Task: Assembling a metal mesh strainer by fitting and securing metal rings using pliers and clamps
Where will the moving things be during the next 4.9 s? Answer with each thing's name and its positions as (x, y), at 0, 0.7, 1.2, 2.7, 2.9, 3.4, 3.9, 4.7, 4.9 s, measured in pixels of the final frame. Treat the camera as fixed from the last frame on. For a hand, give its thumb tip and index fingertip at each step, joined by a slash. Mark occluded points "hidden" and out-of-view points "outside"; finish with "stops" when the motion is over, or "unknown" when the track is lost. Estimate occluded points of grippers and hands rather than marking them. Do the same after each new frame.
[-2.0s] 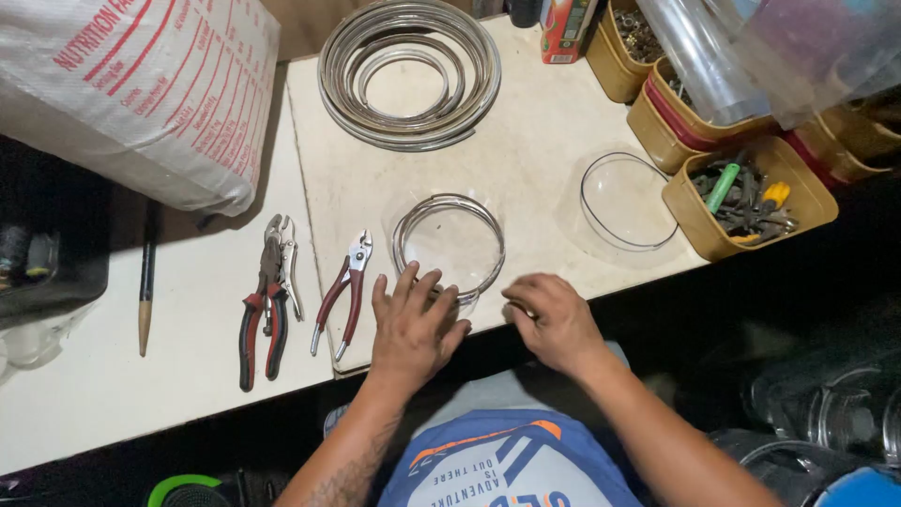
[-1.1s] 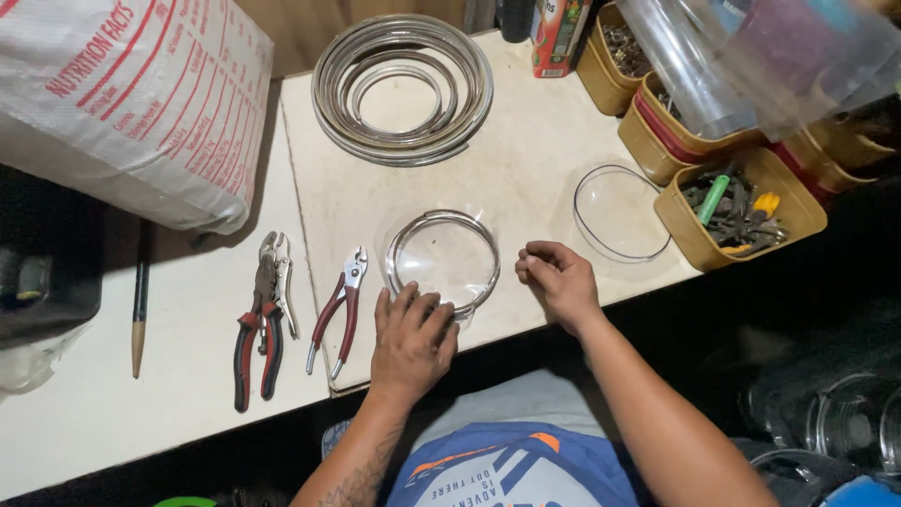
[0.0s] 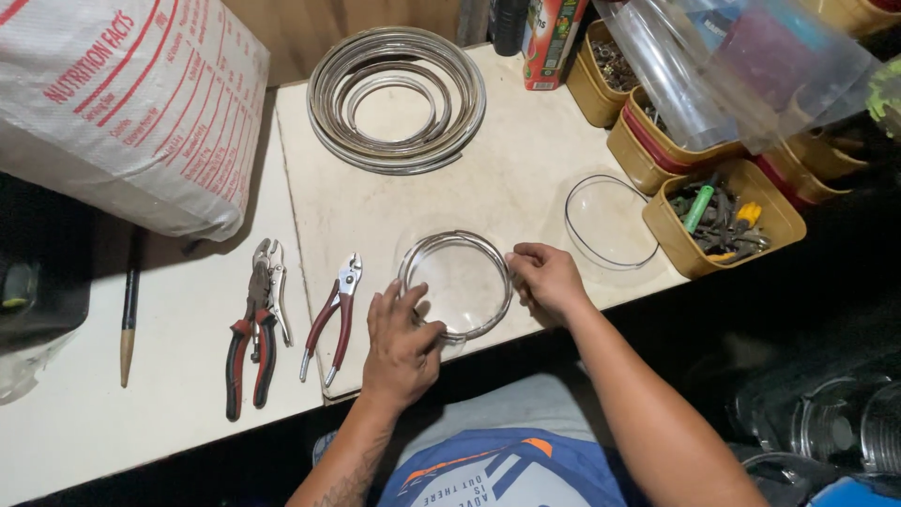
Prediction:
metal ring assembly with clear sheet: (455, 286) (468, 269) (466, 295) (482, 292) (469, 279) (474, 289) (479, 290) stops
left hand: (437, 335)/(440, 331) (392, 306)/(375, 287) (452, 341)/(450, 340) (456, 347)/(454, 342) (449, 337)/(452, 337) (457, 340)/(460, 346) (483, 349)/(466, 350) (478, 339)/(467, 343) (481, 340)/(470, 340)
right hand: (507, 259)/(514, 254) (510, 294)/(536, 270) (496, 336)/(510, 312) (543, 303)/(539, 302) (534, 329)/(514, 310) (483, 346)/(488, 343) (490, 339)/(492, 342) (484, 343)/(481, 350) (483, 339)/(483, 345)

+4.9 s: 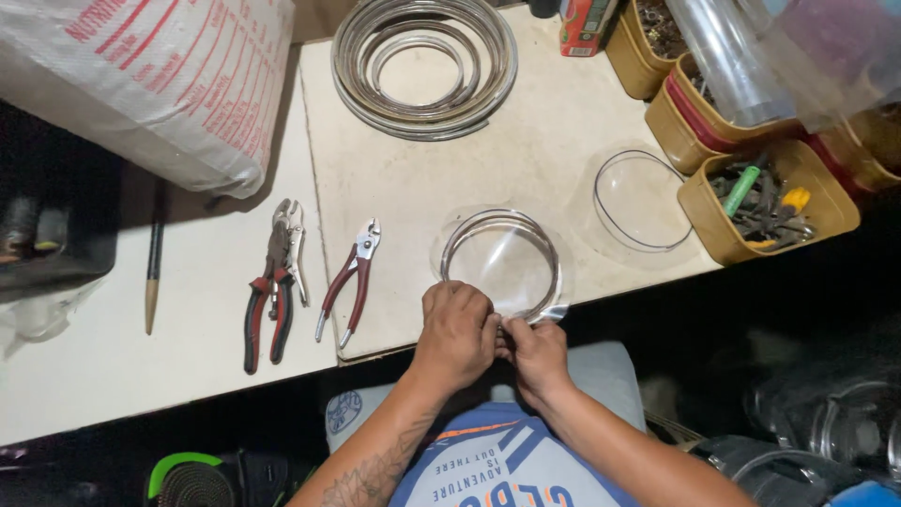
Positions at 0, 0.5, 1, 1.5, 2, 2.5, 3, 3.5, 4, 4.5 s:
metal ring assembly with clear sheet: (501, 266) (490, 226) stops
red and black combination pliers: (273, 283) (273, 283) (273, 283) (273, 283) (273, 283) (277, 282) (244, 282) (244, 284) stops
left hand: (497, 317)/(486, 316) (392, 331)/(385, 318) outside outside outside (302, 313)/(269, 292) (270, 308)/(249, 310) (277, 320)/(248, 308) (300, 291)/(278, 274) (321, 276)/(276, 262)
right hand: (499, 317)/(498, 322) (500, 267)/(505, 276) (510, 266)/(521, 282) (512, 266)/(525, 282) (509, 264)/(525, 283) (505, 269)/(507, 280) stops

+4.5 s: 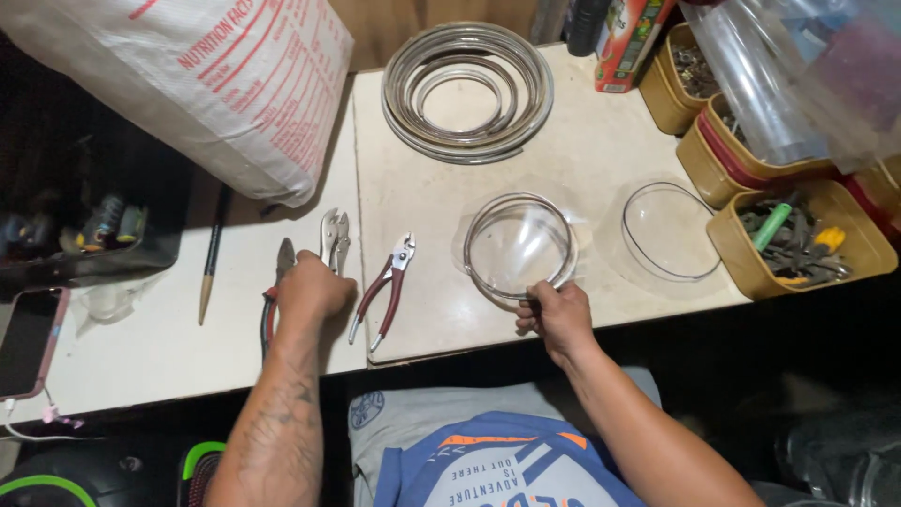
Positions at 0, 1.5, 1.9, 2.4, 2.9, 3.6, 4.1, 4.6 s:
silver locking pliers: (334, 249) (438, 349) (476, 353) (502, 342) (513, 339) (487, 328) (454, 310) (454, 309)
left hand: (352, 283)/(312, 268) (415, 380)/(448, 339) (475, 415)/(478, 326) (494, 399)/(504, 317) (507, 393)/(516, 316) (462, 359)/(466, 356) (412, 361)/(415, 340) (421, 362)/(427, 377)
right hand: (527, 288)/(523, 299) (524, 285)/(526, 292) (521, 286)/(534, 294) (522, 276)/(534, 294) (527, 270)/(535, 299) stops

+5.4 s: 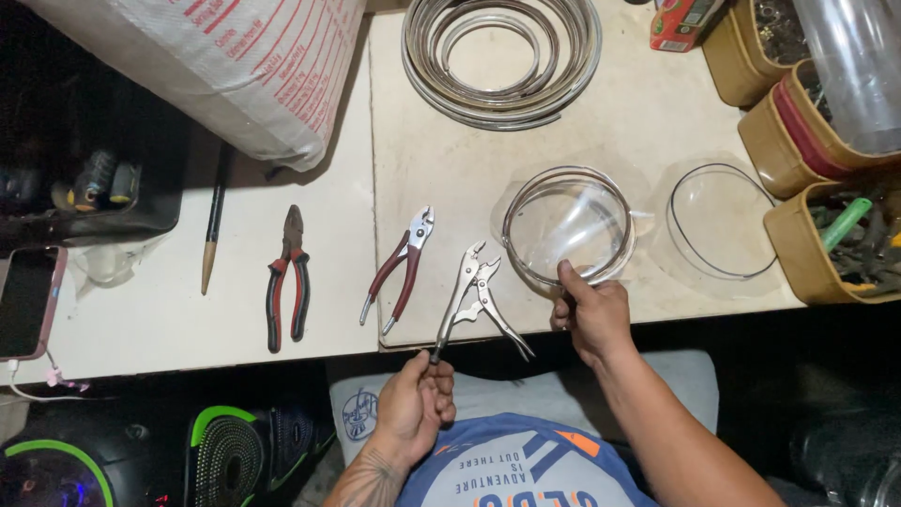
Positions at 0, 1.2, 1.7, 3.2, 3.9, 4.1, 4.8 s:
metal ring assembly with clear sheet: (567, 228) (568, 228) (567, 230) (554, 227) (561, 231) (562, 232) (551, 250)
silver locking pliers: (473, 297) (475, 299) (471, 294) (461, 318) (472, 315) (475, 315) (488, 357)
left hand: (425, 352)/(449, 370) (417, 352)/(435, 366) (444, 357)/(458, 371) (479, 389)/(484, 351) (483, 342)/(526, 352) (510, 362)/(529, 348) (474, 418)/(510, 358)
right hand: (562, 262)/(569, 282) (562, 262)/(571, 285) (560, 264)/(568, 285) (566, 284)/(552, 281) (559, 275)/(560, 286) (559, 276)/(563, 287) (544, 293)/(548, 304)

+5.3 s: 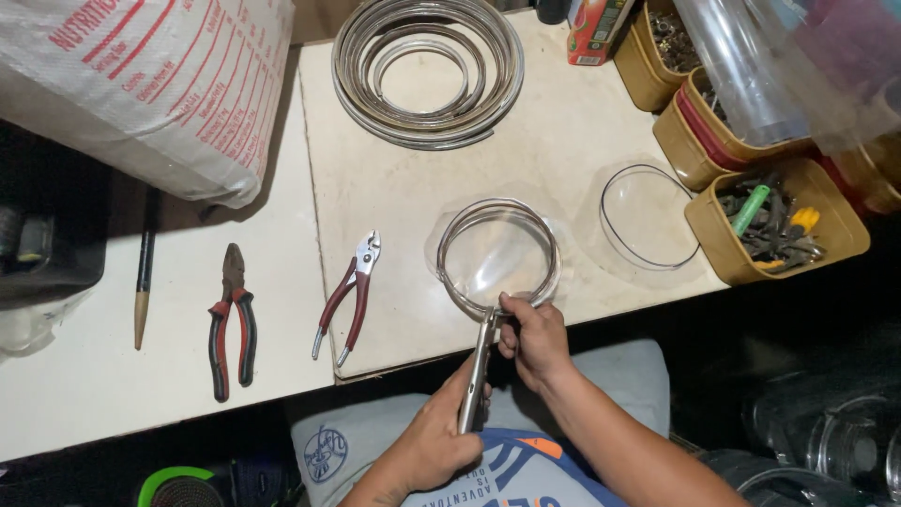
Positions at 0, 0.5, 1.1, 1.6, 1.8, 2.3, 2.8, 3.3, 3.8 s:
left hand: (472, 442)/(492, 349) (475, 443)/(489, 342) (480, 441)/(497, 345) (477, 437)/(497, 354) (480, 431)/(496, 354) (470, 431)/(493, 356) (469, 430)/(497, 363) (470, 423)/(473, 409) (473, 405)/(469, 405)
right hand: (501, 295)/(513, 315) (497, 298)/(506, 314) (497, 295)/(506, 318) (494, 296)/(502, 324) (494, 298)/(500, 328) (503, 299)/(502, 320) (501, 301)/(501, 321) (499, 348)/(497, 355) (459, 484)/(446, 445)

